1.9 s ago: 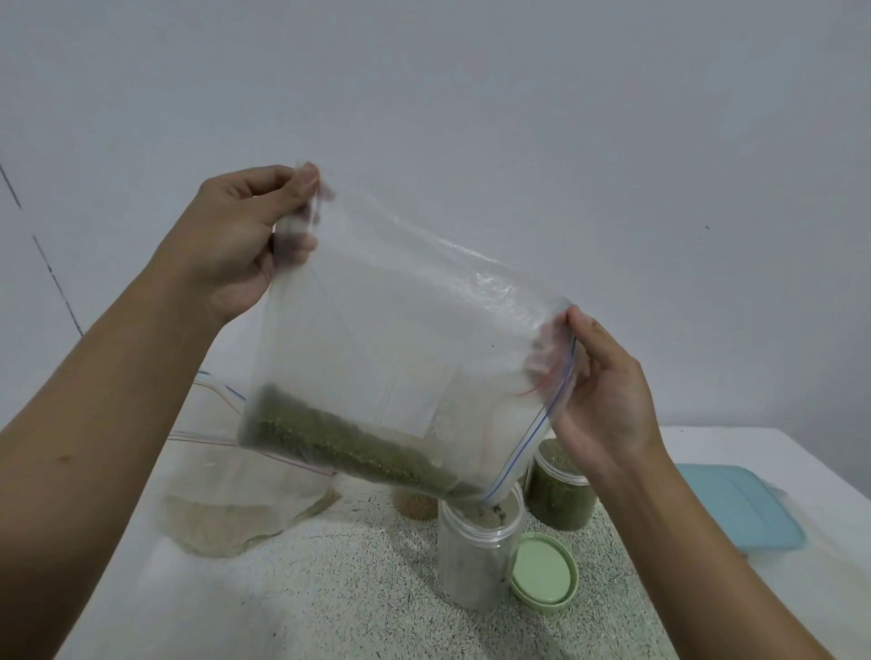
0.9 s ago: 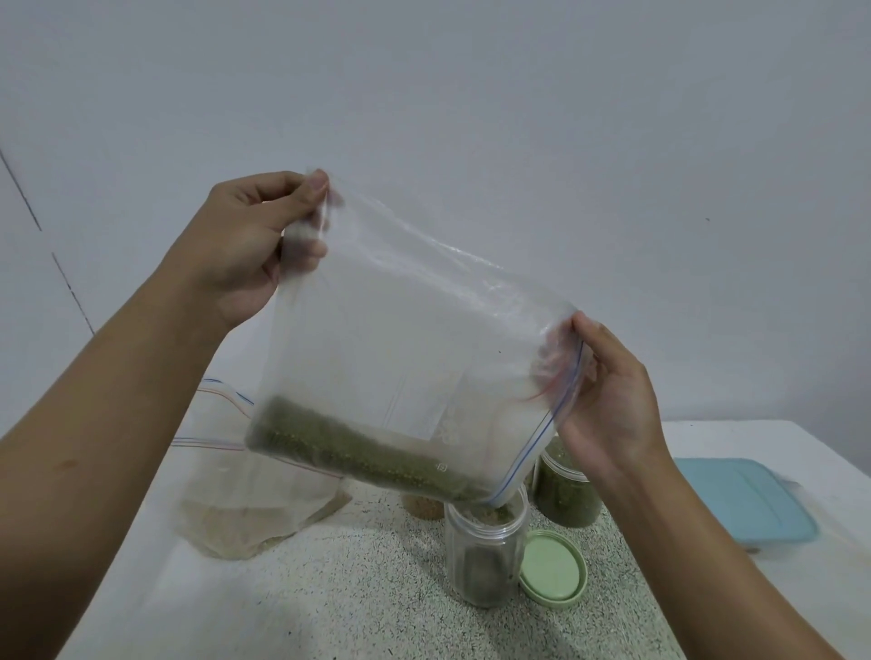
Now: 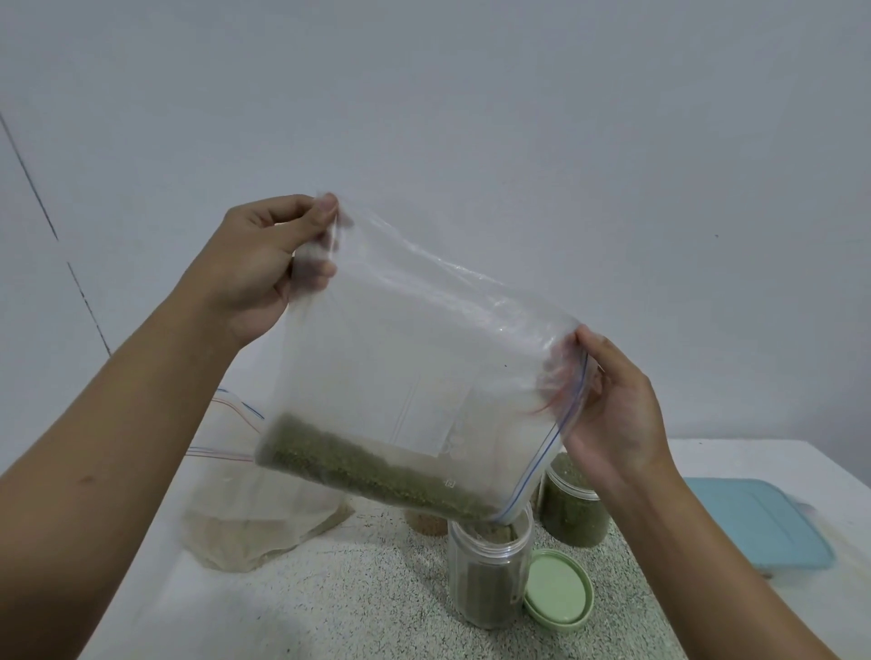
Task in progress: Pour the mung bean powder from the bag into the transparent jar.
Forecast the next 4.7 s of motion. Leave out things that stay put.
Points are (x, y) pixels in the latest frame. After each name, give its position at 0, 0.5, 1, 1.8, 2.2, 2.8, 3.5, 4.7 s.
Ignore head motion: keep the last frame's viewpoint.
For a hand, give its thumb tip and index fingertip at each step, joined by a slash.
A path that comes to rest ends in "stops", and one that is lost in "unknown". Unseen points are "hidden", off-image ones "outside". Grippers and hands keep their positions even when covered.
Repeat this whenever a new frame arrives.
clear zip bag for mung bean powder: (415, 374) (416, 361) (419, 359) (433, 358) (429, 366) (420, 357) (403, 352) (427, 358)
left hand: (336, 195)/(349, 222) (341, 178)/(354, 206) (347, 174)/(359, 201) (366, 178)/(375, 205) (365, 178)/(374, 208) (360, 162)/(367, 193) (340, 141)/(349, 175) (376, 158)/(385, 190)
right hand: (569, 332)/(566, 336) (571, 323)/(565, 328) (576, 323)/(569, 327) (585, 328)/(579, 332) (583, 331)/(578, 338) (577, 325)/(573, 329) (560, 320)/(554, 322) (583, 332)/(575, 332)

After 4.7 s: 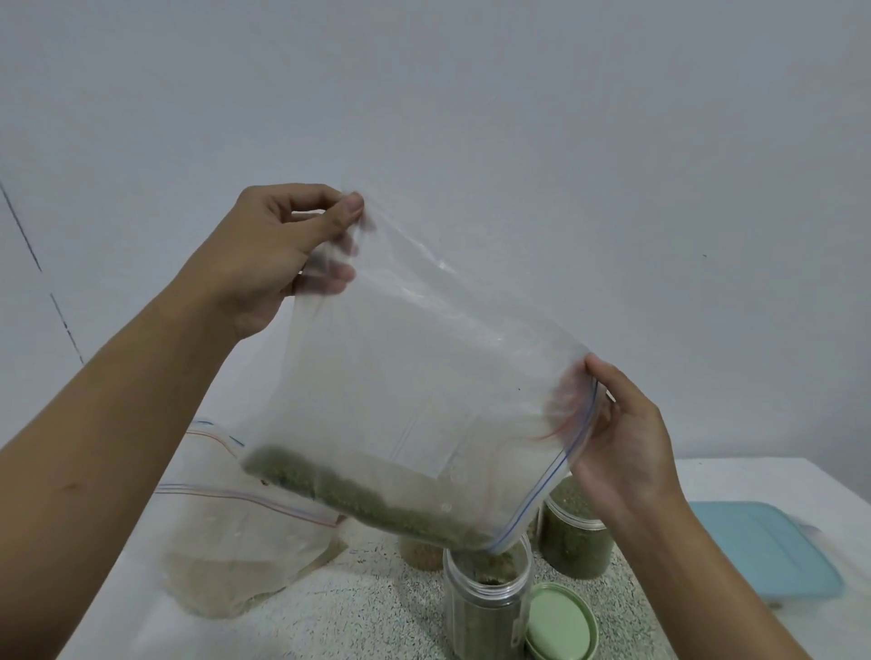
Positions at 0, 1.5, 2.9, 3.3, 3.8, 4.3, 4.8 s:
clear zip bag for mung bean powder: (418, 392) (420, 415) (413, 442) (415, 440) (454, 433) (456, 435) (463, 436)
left hand: (362, 192)/(372, 222) (393, 224)/(387, 246) (403, 261)/(399, 284) (414, 246)/(404, 267) (502, 218)/(478, 242) (503, 236)/(478, 259) (534, 264)/(510, 278)
right hand: (577, 360)/(569, 361) (584, 371)/(580, 383) (570, 382)/(561, 393) (584, 386)/(578, 404) (618, 397)/(611, 417) (620, 401)/(612, 422) (608, 407)/(604, 426)

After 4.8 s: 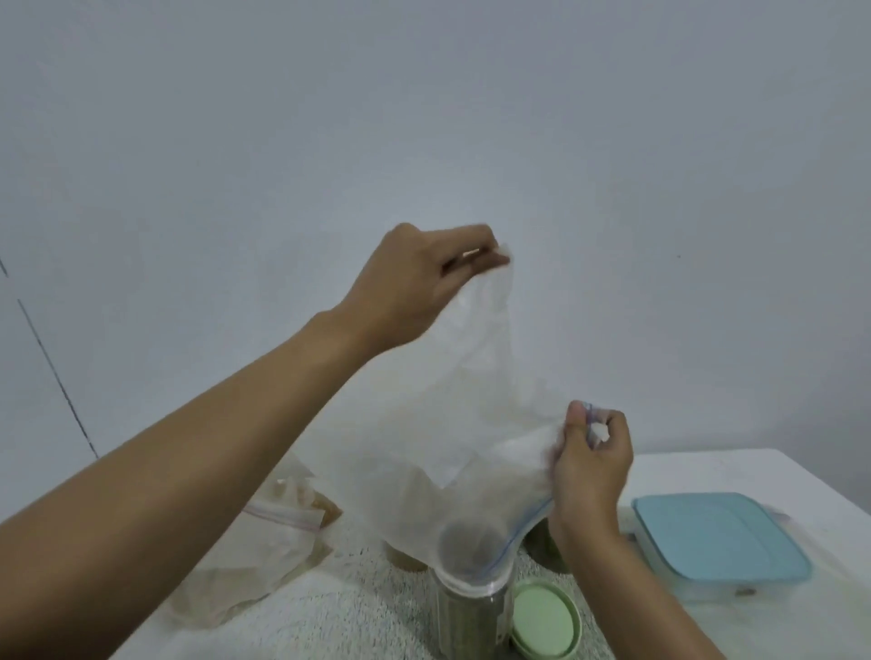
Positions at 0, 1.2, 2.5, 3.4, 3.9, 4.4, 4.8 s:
clear zip bag for mung bean powder: (442, 433) (457, 445) (408, 447) (478, 516) (485, 510) (513, 470) (578, 495)
left hand: (508, 261)/(486, 275) (364, 429)/(358, 441) (302, 372)/(301, 395) (399, 383)/(390, 380) (454, 283)/(435, 314) (415, 324)/(408, 360) (512, 350)/(504, 363)
right hand: (585, 400)/(581, 419) (587, 405)/(577, 428) (539, 364)/(536, 380) (442, 353)/(449, 362) (543, 422)/(561, 415) (628, 361)/(635, 357) (707, 370)/(691, 386)

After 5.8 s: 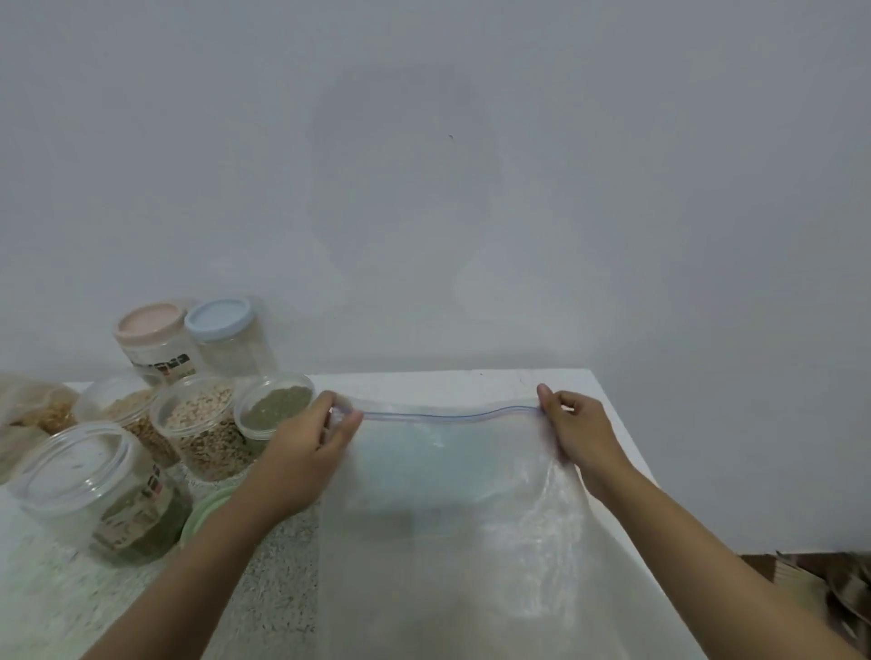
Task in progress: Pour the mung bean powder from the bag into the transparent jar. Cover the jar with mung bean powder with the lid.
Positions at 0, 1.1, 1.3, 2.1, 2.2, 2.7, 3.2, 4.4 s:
clear zip bag for mung bean powder: (456, 531) (464, 536) (460, 539) (459, 553) stops
transparent jar for mung bean powder: (106, 497) (106, 497) (106, 497) (106, 497) (106, 497) (106, 497) (112, 498) (140, 515)
light green round lid: (208, 514) (208, 514) (208, 514) (208, 514) (208, 514) (208, 514) (208, 518) (59, 453)
rectangular container with teal lid: (415, 467) (423, 381) (423, 340) (434, 470) stops
left hand: (356, 410)/(353, 422) (401, 332)/(402, 340) (382, 289)/(387, 290) (413, 416)/(418, 414) (406, 414)/(410, 412) (132, 428)/(135, 427) (85, 510)/(82, 405) (113, 509)/(97, 433)
right hand: (542, 382)/(548, 423) (500, 424)/(513, 432) (510, 418)/(524, 425) (506, 412)/(501, 401) (493, 404)/(488, 401) (288, 481)/(285, 477) (173, 556)/(196, 475) (6, 496)/(80, 468)

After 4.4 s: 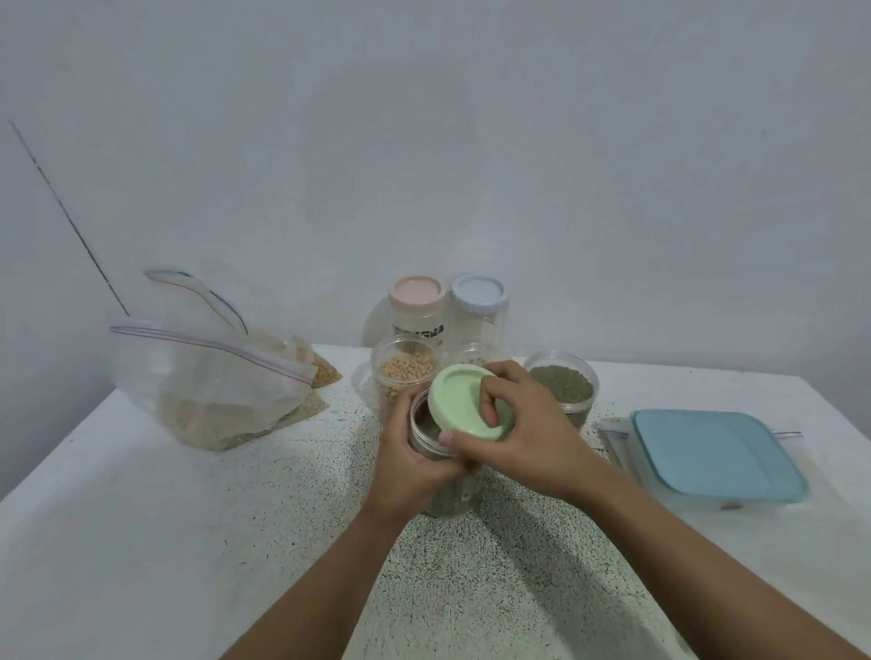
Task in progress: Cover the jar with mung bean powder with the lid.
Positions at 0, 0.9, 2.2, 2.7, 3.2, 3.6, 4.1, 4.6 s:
light green round lid: (470, 403) (438, 410) (442, 417) (441, 417) (443, 414) (437, 415) (444, 416) (445, 416)
right hand: (445, 437)/(492, 418) (404, 438)/(416, 383) (387, 417)/(426, 363) (423, 451)/(408, 391) (445, 449)/(402, 406) (409, 446)/(406, 388) (413, 437)/(412, 385) (414, 438)/(414, 383)

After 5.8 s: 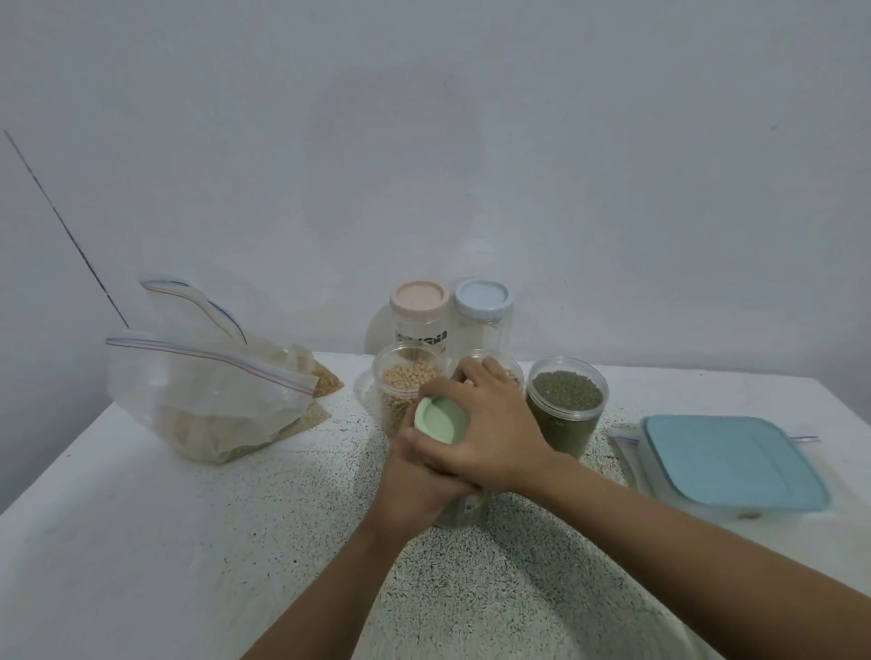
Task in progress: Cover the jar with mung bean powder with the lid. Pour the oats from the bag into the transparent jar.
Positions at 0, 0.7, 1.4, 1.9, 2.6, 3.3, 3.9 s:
transparent jar for mung bean powder: (459, 479) (496, 481) (644, 245) (576, 310) (556, 333) stops
light green round lid: (449, 419) (508, 421) (652, 190) (569, 274) (558, 304) stops
transparent jar with pale blue lid: (482, 321) (482, 321) (482, 321) (482, 321) (486, 325) (502, 262) (413, 312)
left hand: (490, 482)/(452, 406) (464, 396)/(504, 409) (593, 192)/(603, 221) (547, 259)/(539, 264) (499, 274)/(474, 268) (482, 199)/(484, 187) (378, 237)/(391, 225)
right hand: (405, 433)/(418, 399) (512, 410)/(491, 393) (628, 194)/(616, 204) (563, 270)/(552, 270) (492, 307)/(485, 262) (485, 239)/(497, 187) (387, 276)/(413, 241)

